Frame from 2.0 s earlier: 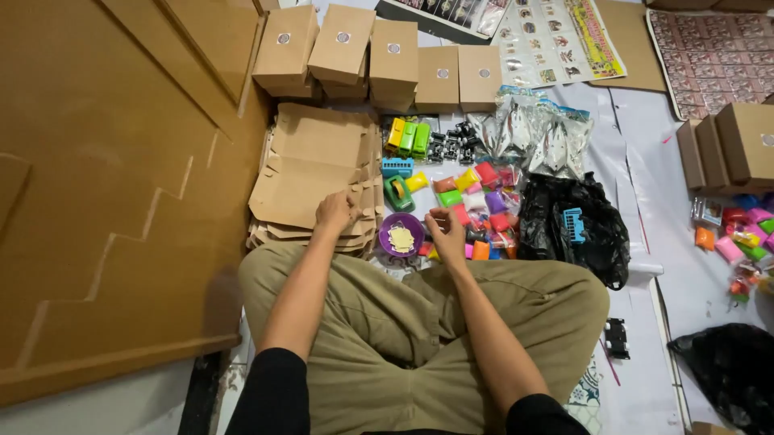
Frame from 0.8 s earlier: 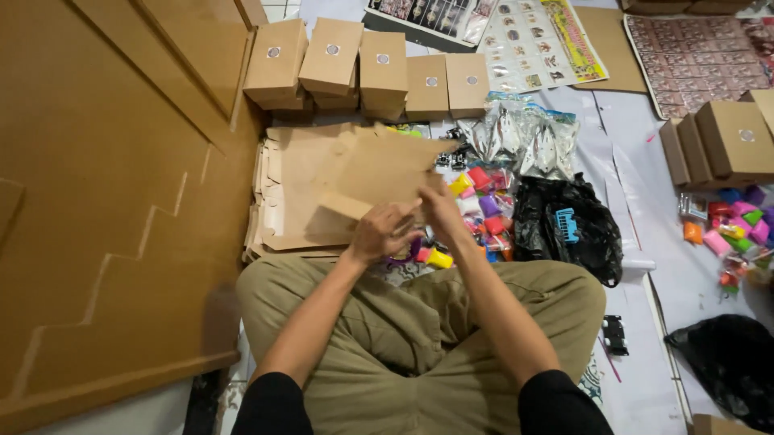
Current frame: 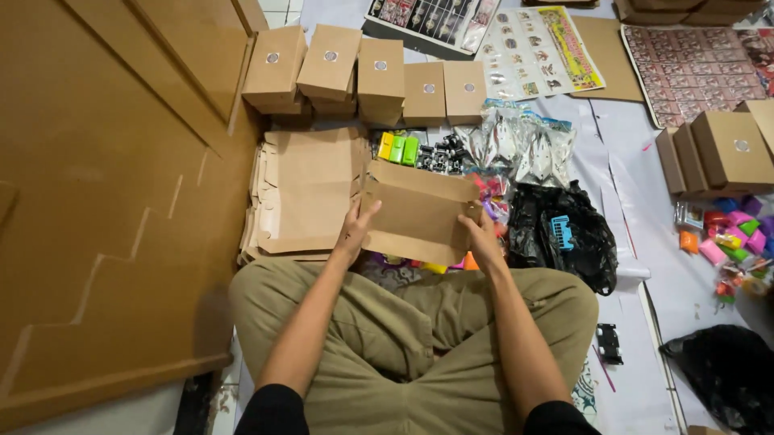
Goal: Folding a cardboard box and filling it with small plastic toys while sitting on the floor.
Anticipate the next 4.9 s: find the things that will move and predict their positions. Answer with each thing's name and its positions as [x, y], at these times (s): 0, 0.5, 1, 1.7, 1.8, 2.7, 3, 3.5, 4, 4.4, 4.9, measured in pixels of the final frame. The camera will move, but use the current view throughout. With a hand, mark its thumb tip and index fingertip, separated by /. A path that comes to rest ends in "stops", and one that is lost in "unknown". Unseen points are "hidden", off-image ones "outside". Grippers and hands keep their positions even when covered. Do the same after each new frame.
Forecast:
brown cardboard box blank: [418, 213] [413, 213] [422, 200] [422, 186] [424, 187] [428, 179] [428, 173] [425, 173] [411, 173] [404, 178] [392, 186]
left hand: [387, 196]/[366, 189] [376, 204]/[361, 199] [388, 214]/[374, 198] [391, 216]/[369, 189] [394, 222]/[375, 187] [397, 211]/[393, 211] [397, 209]/[395, 209] [386, 202]/[382, 199] [370, 191]/[363, 187] [395, 205]/[379, 190] [387, 202]/[376, 196]
right hand: [461, 217]/[466, 206] [451, 220]/[460, 199] [462, 216]/[473, 197] [455, 219]/[469, 199] [455, 219]/[470, 199] [444, 213]/[482, 180] [422, 229]/[434, 204] [437, 223]/[451, 214] [436, 223]/[447, 219] [429, 228]/[433, 222] [422, 228]/[462, 194]

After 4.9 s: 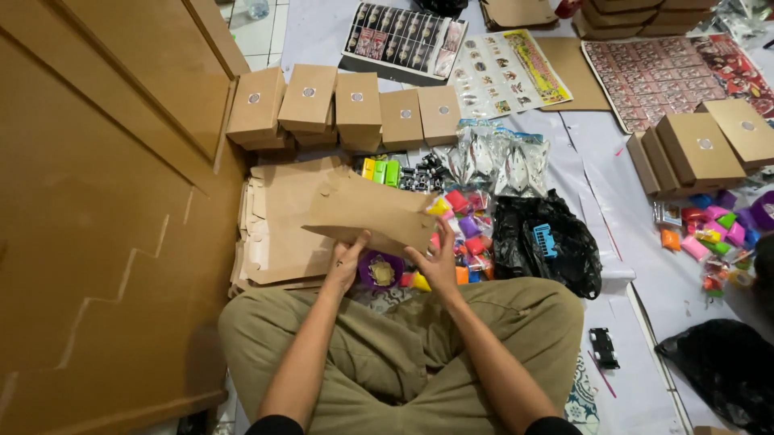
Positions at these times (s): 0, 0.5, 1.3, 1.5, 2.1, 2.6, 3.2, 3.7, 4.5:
brown cardboard box blank: [373, 213] [387, 224] [405, 222] [400, 225] [403, 231] [391, 237] [370, 229] [396, 224] [374, 229]
left hand: [369, 228]/[359, 223] [378, 234]/[359, 221] [354, 226]/[319, 203] [352, 222]/[343, 205] [328, 227]/[342, 218] [384, 244]/[361, 237] [370, 239]/[356, 238] [348, 240]/[346, 213] [361, 235]/[359, 226]
right hand: [404, 250]/[440, 216] [420, 244]/[429, 231] [418, 260]/[430, 238] [428, 260]/[440, 238] [436, 238]/[450, 225] [414, 258]/[436, 234] [394, 277]/[404, 248] [423, 257]/[426, 249] [400, 263]/[404, 251]

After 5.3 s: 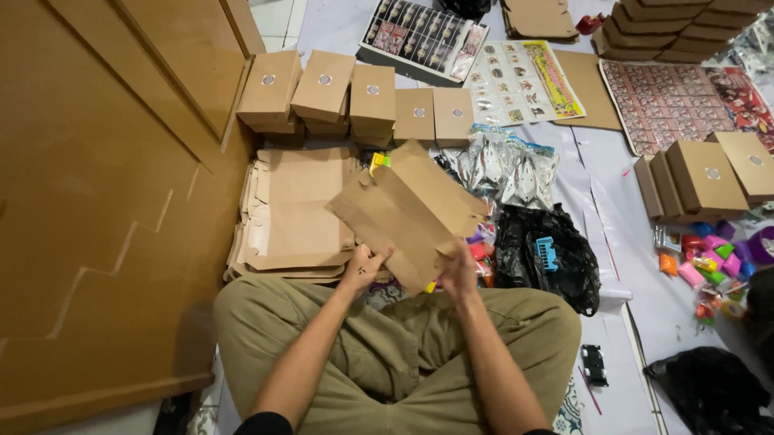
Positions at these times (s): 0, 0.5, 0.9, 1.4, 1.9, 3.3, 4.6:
brown cardboard box blank: [406, 217] [433, 213] [427, 205] [405, 202] [407, 212] [390, 224] [388, 223]
left hand: [400, 237]/[381, 263] [404, 260]/[398, 249] [400, 251]/[387, 232] [389, 241]/[382, 237] [402, 258]/[396, 248] [375, 230]/[368, 238] [379, 231]/[351, 224]
right hand: [458, 236]/[448, 232] [470, 225]/[484, 232] [466, 231]/[469, 230] [425, 245]/[436, 228] [426, 246]/[436, 229] [416, 251]/[422, 244] [420, 259]/[414, 242]

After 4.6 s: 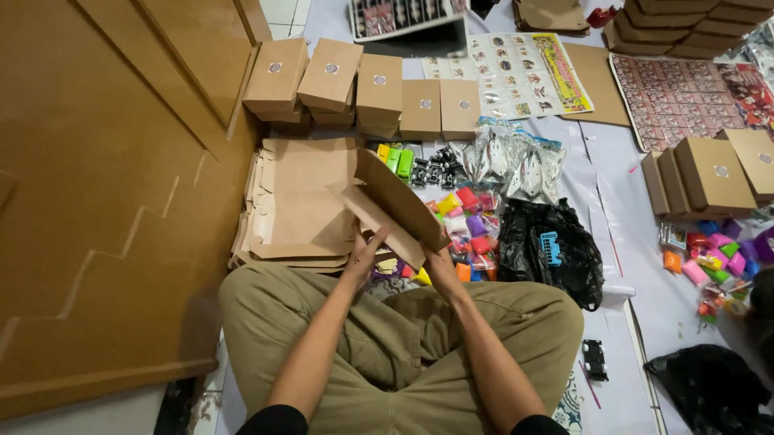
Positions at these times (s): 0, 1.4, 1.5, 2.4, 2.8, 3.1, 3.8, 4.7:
brown cardboard box blank: [393, 213] [401, 212] [397, 211] [405, 210] [402, 209] [392, 203] [415, 222] [400, 231]
left hand: [385, 220]/[357, 214] [399, 234]/[388, 226] [396, 231]/[383, 225] [344, 207]/[344, 206] [361, 213]/[344, 214] [406, 240]/[394, 232] [374, 220]/[368, 214] [366, 207]/[364, 194]
right hand: [425, 250]/[418, 233] [412, 245]/[422, 238] [411, 247]/[417, 238] [436, 234]/[440, 234] [436, 235]/[439, 239] [415, 243]/[419, 239] [456, 226]/[460, 223] [467, 231]/[458, 220]

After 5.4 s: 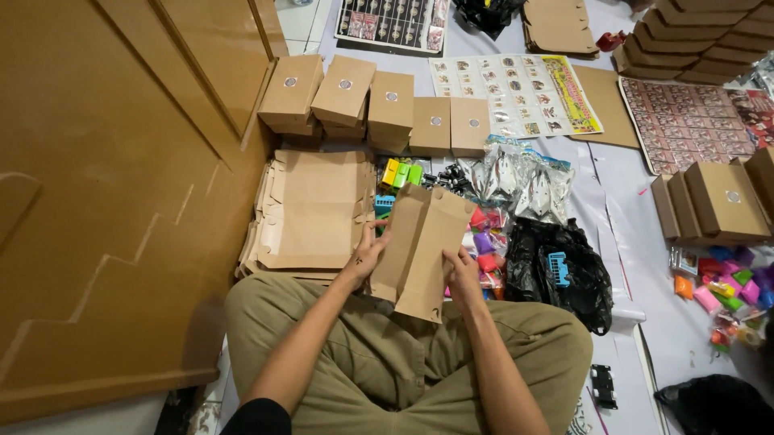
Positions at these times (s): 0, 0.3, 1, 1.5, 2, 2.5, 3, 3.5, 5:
brown cardboard box blank: [420, 251] [422, 259] [411, 264] [405, 262] [410, 255] [417, 246] [414, 256] [403, 242] [402, 254]
left hand: [388, 233]/[386, 224] [401, 247]/[398, 243] [398, 235]/[393, 242] [402, 236]/[377, 223] [386, 232]/[375, 237] [374, 223]/[383, 222] [414, 254]/[403, 241] [403, 241]/[394, 237] [395, 232]/[391, 233]
right hand: [447, 250]/[449, 238] [432, 252]/[443, 243] [421, 256]/[442, 237] [411, 270]/[454, 232] [441, 250]/[445, 242] [446, 247]/[447, 238] [435, 262]/[438, 243] [424, 257]/[441, 235] [424, 254]/[429, 253]

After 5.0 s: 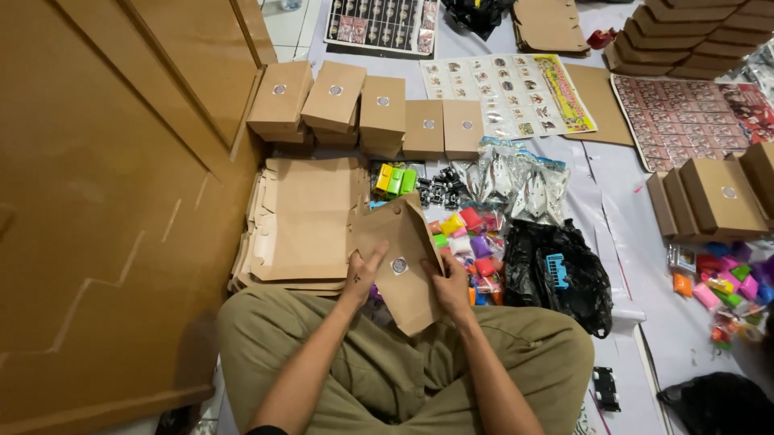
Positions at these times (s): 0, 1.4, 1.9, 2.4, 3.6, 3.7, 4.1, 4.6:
brown cardboard box blank: [399, 262] [419, 222] [440, 300] [418, 308] [417, 315] stops
left hand: [390, 240]/[387, 241] [413, 272]/[415, 263] [368, 217]/[382, 218] [379, 234]/[379, 224] [391, 234]/[385, 256] [384, 232]/[387, 239] [389, 239]/[378, 238] [388, 236]/[386, 242]
right hand: [421, 261]/[426, 260] [480, 242]/[480, 234] [490, 229]/[489, 227] [469, 245]/[473, 239] [457, 250]/[456, 251] stops

